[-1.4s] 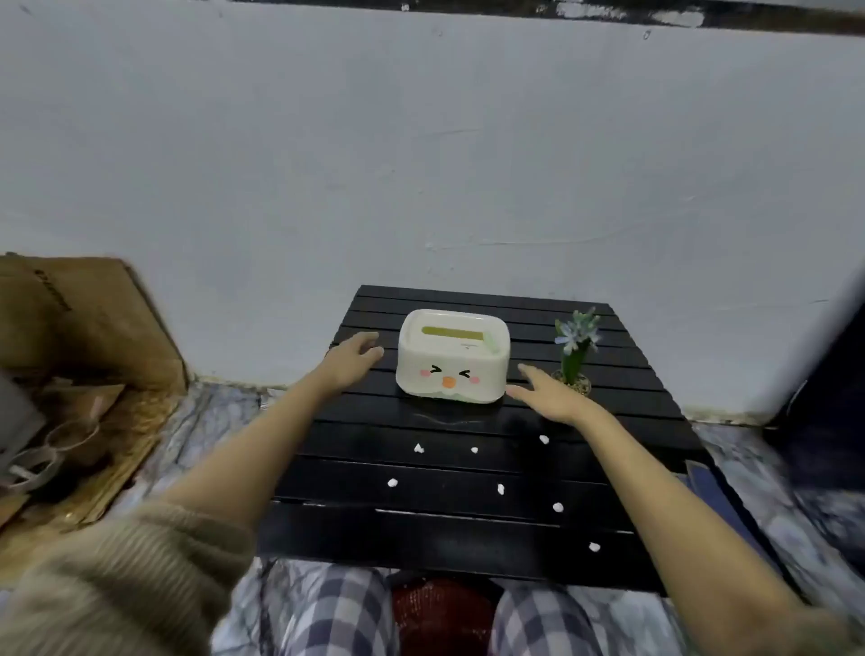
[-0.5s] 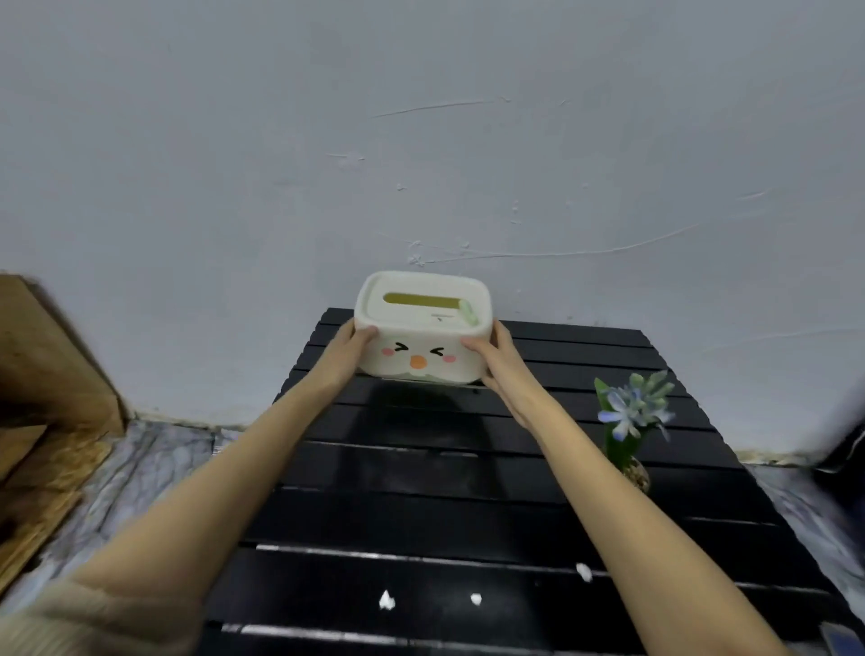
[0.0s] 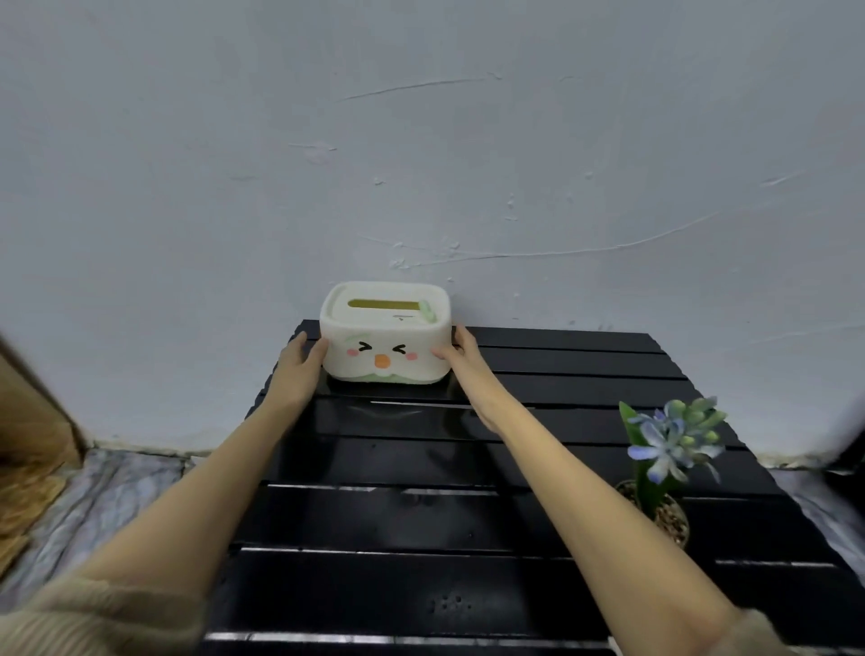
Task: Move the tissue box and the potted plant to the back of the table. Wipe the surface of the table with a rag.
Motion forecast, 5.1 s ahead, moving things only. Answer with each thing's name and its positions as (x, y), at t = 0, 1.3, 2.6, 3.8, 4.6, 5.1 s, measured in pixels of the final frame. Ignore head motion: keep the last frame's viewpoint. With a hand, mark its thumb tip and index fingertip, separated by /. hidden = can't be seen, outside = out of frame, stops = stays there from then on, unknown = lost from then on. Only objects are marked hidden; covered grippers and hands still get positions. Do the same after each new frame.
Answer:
folded blue rag: outside outside hidden outside outside (658, 628)
left hand: (332, 336)/(320, 336) (402, 525)/(387, 464) (398, 515)/(382, 454) outside outside outside
right hand: (431, 345)/(448, 320) (616, 563)/(678, 481) (493, 396)/(548, 349) outside outside outside/(636, 621)

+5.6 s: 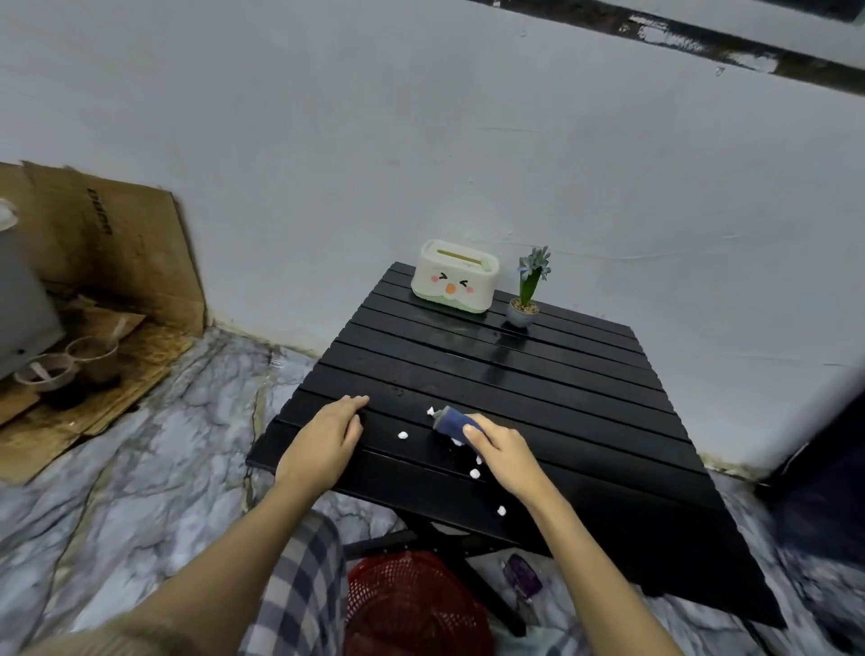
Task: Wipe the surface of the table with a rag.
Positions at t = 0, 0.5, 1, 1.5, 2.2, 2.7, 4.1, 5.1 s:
folded blue rag: (468, 433) (468, 499) (494, 411) (416, 410) (438, 506) (472, 492) (573, 462) (641, 479)
right hand: (468, 425)/(454, 422) (468, 487)/(456, 499) (492, 388)/(473, 385) (420, 404)/(412, 406) (430, 488)/(428, 515) (474, 469)/(455, 472) (577, 455)/(567, 451) (638, 457)/(627, 452)

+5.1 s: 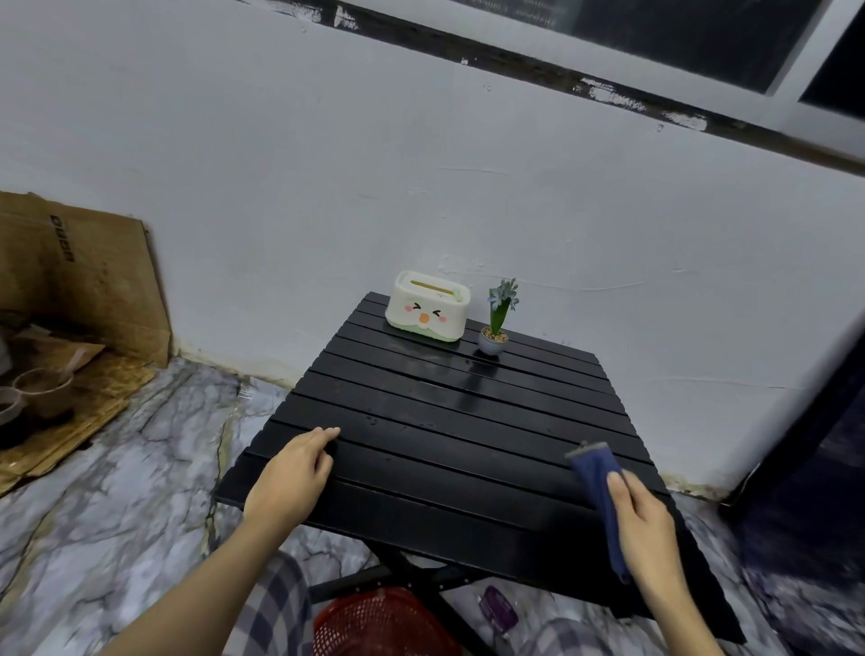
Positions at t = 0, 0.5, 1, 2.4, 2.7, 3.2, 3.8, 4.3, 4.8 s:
folded blue rag: (605, 500) (566, 482) (439, 404) (509, 456) (331, 445) (425, 497) (528, 409) (310, 406) (379, 508)
left hand: (322, 448)/(335, 419) (313, 431)/(320, 400) (284, 433)/(287, 407) (265, 403)/(282, 401) (246, 392)/(273, 398) (295, 400)/(308, 389) (314, 412)/(327, 392) (282, 398)/(290, 374) (286, 402)/(300, 386)
right hand: (602, 479)/(592, 474) (565, 482)/(579, 458) (426, 405)/(443, 385) (464, 475)/(483, 458) (278, 494)/(301, 469) (452, 457)/(437, 478) (512, 402)/(520, 404) (304, 414)/(302, 392) (388, 512)/(376, 499)

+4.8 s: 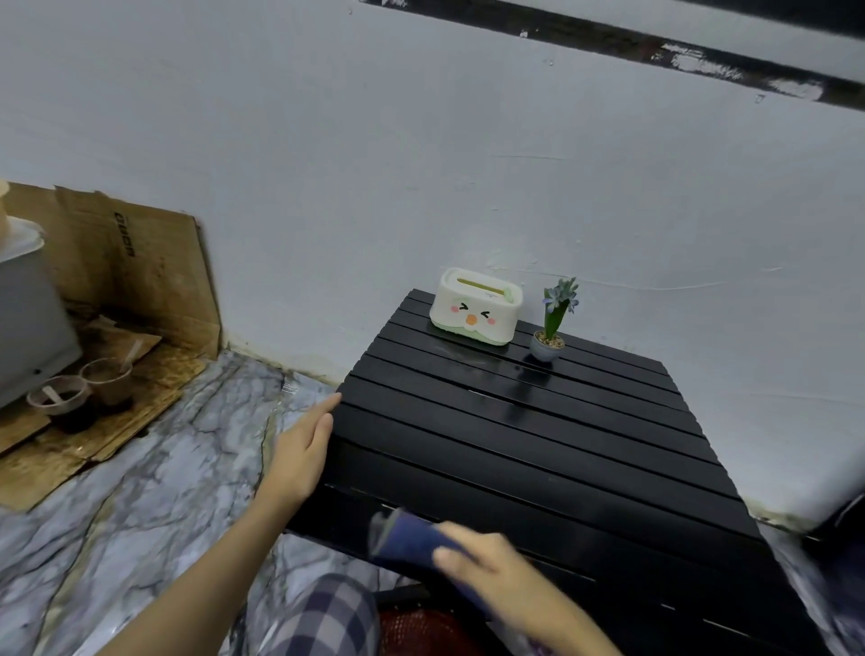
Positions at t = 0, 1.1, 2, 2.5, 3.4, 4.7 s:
folded blue rag: (426, 549) (353, 435) (550, 391) (340, 395) (783, 580) (613, 548)
left hand: (326, 413)/(341, 394) (323, 408)/(332, 389) (342, 424)/(361, 394) (313, 405)/(324, 375) (323, 418)/(338, 395) (340, 428)/(365, 419)
right hand: (437, 560)/(421, 534) (351, 453)/(349, 422) (534, 382)/(545, 383) (331, 400)/(323, 379) (770, 586)/(773, 576) (623, 522)/(607, 535)

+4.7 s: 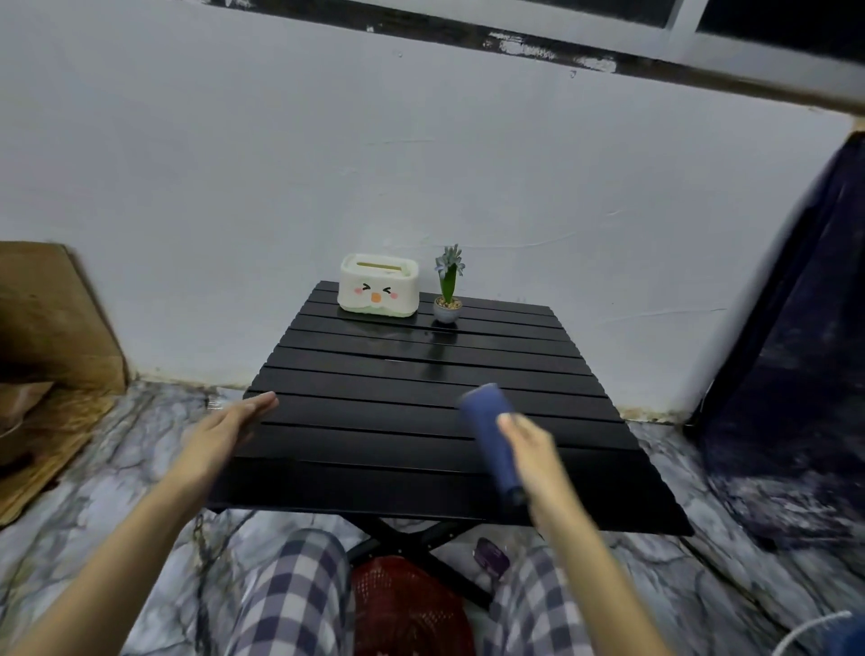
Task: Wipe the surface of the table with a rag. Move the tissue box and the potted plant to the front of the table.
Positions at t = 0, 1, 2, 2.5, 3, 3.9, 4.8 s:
white tissue box with cartoon face: (378, 285) (378, 285) (398, 316) (412, 346) stops
small potted plant with blue flowers: (447, 287) (447, 287) (447, 287) (447, 287) (447, 287) (491, 312) (503, 346)
folded blue rag: (495, 444) hidden (627, 458) stops
left hand: (251, 404)/(277, 395) (326, 299)/(324, 288) (345, 362)/(347, 299) (352, 386)/(365, 329) (329, 355)/(330, 327) (329, 355)/(328, 325) (362, 372)/(354, 337)
right hand: (499, 423)/(487, 434) (419, 301)/(429, 279) (441, 331)/(438, 289) (468, 366)/(460, 326) (455, 327)/(475, 304) (474, 347)/(494, 324) (458, 363)/(470, 331)

